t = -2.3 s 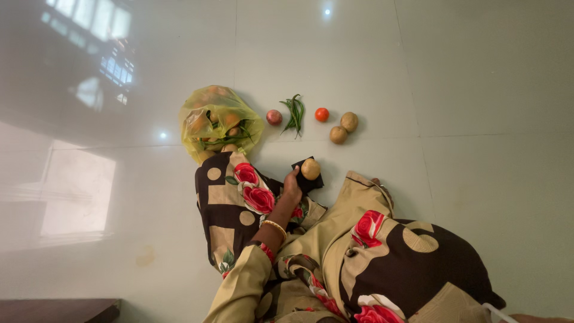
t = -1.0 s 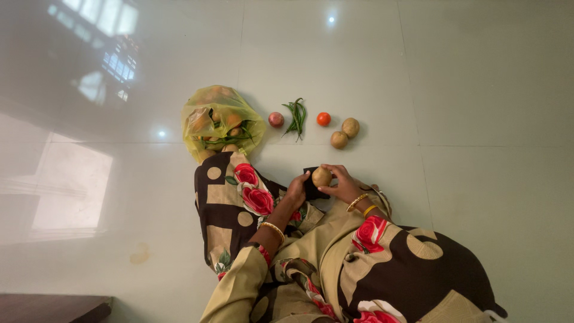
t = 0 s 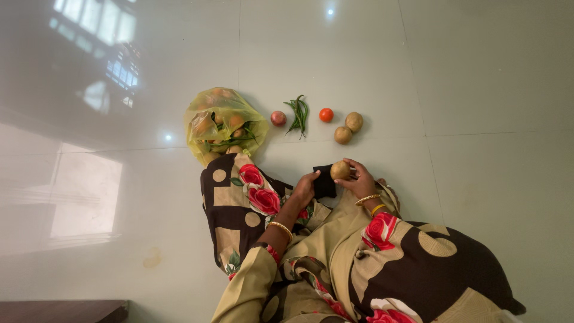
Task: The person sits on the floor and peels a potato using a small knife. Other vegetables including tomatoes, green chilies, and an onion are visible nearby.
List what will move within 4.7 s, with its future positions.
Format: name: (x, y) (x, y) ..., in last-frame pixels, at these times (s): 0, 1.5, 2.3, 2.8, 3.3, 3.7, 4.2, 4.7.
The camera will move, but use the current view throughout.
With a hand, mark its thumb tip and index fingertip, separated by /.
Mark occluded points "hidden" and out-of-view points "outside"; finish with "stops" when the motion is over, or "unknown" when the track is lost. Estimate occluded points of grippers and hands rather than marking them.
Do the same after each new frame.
light brown potato: (340, 170) (335, 178) (339, 170) (336, 173) (332, 184) (340, 172) stops
right hand: (337, 181)/(345, 159) (335, 189)/(338, 166) (339, 181)/(347, 162) (338, 183)/(342, 166) (333, 194)/(333, 176) (339, 181)/(341, 165) (339, 179)/(344, 166) (340, 180)/(344, 161)

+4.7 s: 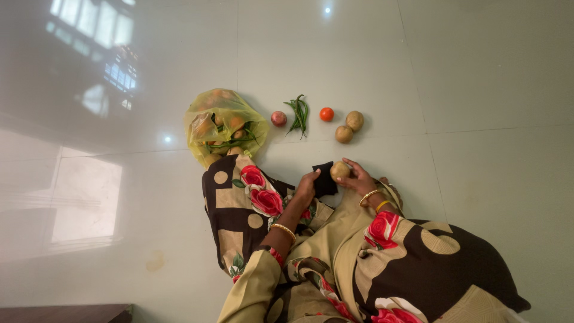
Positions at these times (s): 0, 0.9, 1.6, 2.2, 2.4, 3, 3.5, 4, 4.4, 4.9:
light brown potato: (340, 170) (336, 183) (337, 184) (335, 180) (341, 171) (342, 170) (339, 172) (335, 178) (339, 171) (334, 174)
right hand: (340, 178)/(343, 160) (333, 191)/(338, 171) (334, 188)/(337, 174) (337, 181)/(338, 174) (341, 174)/(342, 166) (342, 175)/(343, 165) (340, 179)/(342, 167) (337, 185)/(339, 172) (340, 178)/(343, 165) (338, 181)/(339, 165)

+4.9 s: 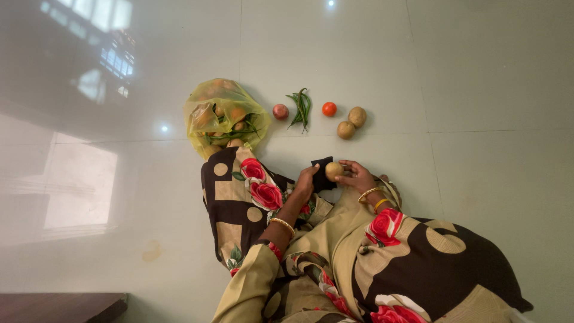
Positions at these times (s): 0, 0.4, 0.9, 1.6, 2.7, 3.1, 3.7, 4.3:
light brown potato: (335, 170) (340, 165) (336, 169) (336, 164) (334, 165) (312, 150) (315, 165) (315, 172)
small black cloth: (321, 175) (324, 176) (321, 174) (322, 175) (320, 172) (307, 159) (303, 155) (305, 171)
left hand: (317, 164)/(323, 167) (319, 165)/(326, 170) (317, 163)/(323, 167) (316, 165)/(322, 168) (314, 162)/(320, 166) (298, 149)/(308, 149) (296, 150)/(305, 152) (300, 163)/(308, 164)
right hand: (338, 178)/(339, 162) (338, 173)/(345, 158) (336, 178)/(339, 162) (337, 174)/(342, 159) (337, 173)/(339, 157) (320, 161)/(316, 143) (311, 172)/(316, 157) (317, 182)/(317, 163)

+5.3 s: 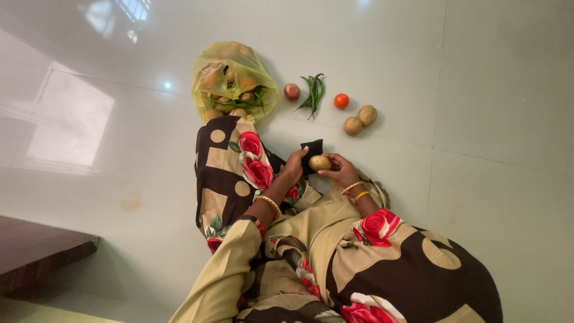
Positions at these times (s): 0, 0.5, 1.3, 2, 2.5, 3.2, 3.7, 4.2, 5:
light brown potato: (320, 163) (329, 152) (325, 160) stops
right hand: (322, 172)/(324, 156) (329, 161)/(334, 147) (325, 165)/(327, 151) (325, 169)/(329, 150) (325, 171)/(326, 157) (328, 164)/(329, 151) (324, 169)/(323, 154) (327, 166)/(328, 149) (325, 171)/(326, 149)

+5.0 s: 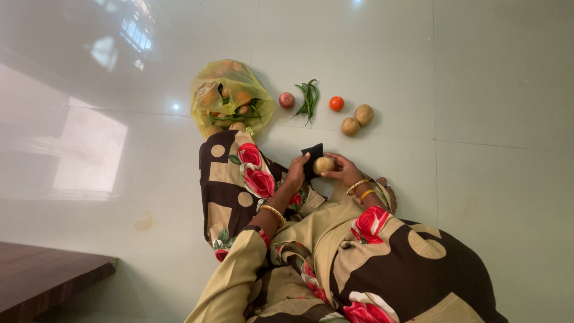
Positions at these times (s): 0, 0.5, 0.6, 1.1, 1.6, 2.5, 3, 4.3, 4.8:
light brown potato: (324, 166) (323, 166) (325, 165) (326, 165) (324, 167) (330, 158) stops
small black cloth: (311, 159) (311, 162) (311, 162) (314, 161) (314, 162) (318, 169) stops
right hand: (325, 175)/(325, 154) (326, 173)/(326, 157) (327, 172)/(327, 155) (328, 173)/(328, 156) (325, 179)/(324, 157) (331, 167)/(335, 149) (331, 165)/(334, 150) stops

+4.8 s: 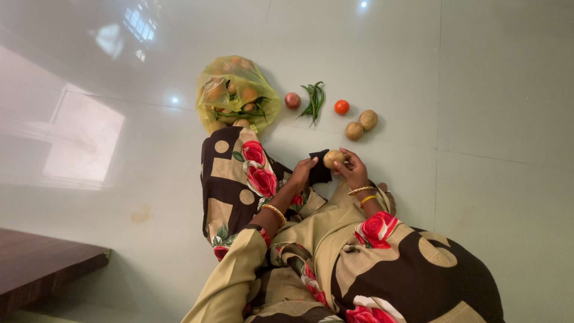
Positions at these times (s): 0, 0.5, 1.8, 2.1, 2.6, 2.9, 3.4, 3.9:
light brown potato: (334, 160) (325, 169) (329, 167) (339, 159) (330, 167) (338, 160) (336, 163) (332, 169)
right hand: (336, 163)/(340, 148) (324, 182)/(326, 156) (328, 177)/(330, 157) (337, 165)/(344, 148) (331, 174)/(332, 157) (336, 166)/(342, 150) (334, 171)/(338, 151) (330, 178)/(330, 161)

